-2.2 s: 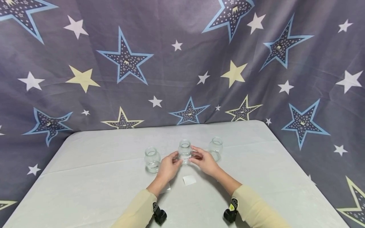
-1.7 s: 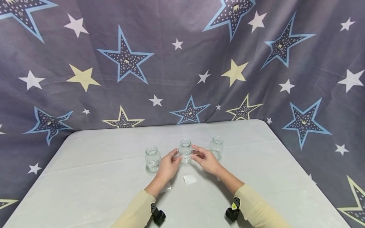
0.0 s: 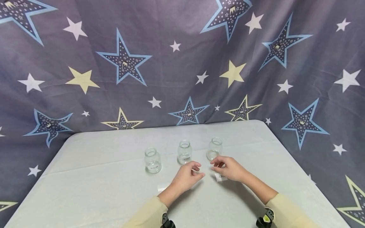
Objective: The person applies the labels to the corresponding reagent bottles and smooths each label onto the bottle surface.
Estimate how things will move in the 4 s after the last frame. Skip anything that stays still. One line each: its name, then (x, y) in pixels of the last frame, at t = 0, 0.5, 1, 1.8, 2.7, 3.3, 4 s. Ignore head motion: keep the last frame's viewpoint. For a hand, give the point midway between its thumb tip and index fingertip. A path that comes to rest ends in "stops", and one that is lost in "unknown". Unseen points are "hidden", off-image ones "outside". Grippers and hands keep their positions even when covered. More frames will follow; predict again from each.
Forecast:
left hand: (198, 170) (208, 174) (212, 177) (212, 178) (210, 176) (210, 173) (212, 171)
right hand: (208, 166) (216, 171) (218, 176) (218, 177) (217, 175) (216, 169) (214, 171)

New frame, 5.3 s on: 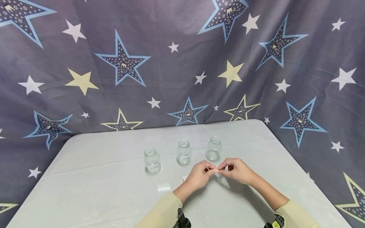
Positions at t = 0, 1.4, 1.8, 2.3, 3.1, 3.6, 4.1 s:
small white printed label: (218, 172) (220, 163) (225, 160) (227, 160) (225, 160) (223, 160) (216, 161)
left hand: (213, 170) (209, 171) (209, 172) (209, 179) (206, 178) (208, 170) (208, 164)
right hand: (214, 171) (220, 162) (226, 158) (229, 158) (227, 158) (224, 158) (218, 160)

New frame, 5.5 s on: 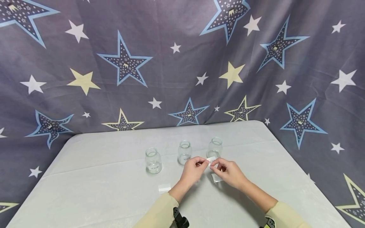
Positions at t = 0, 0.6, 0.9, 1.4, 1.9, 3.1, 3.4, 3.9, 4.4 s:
left hand: (205, 161) (203, 161) (205, 162) (207, 162) (209, 161) (208, 157) (208, 157) (205, 151) (206, 151)
right hand: (207, 167) (212, 160) (212, 161) (215, 162) (217, 161) (217, 156) (217, 156) (216, 151) (214, 149)

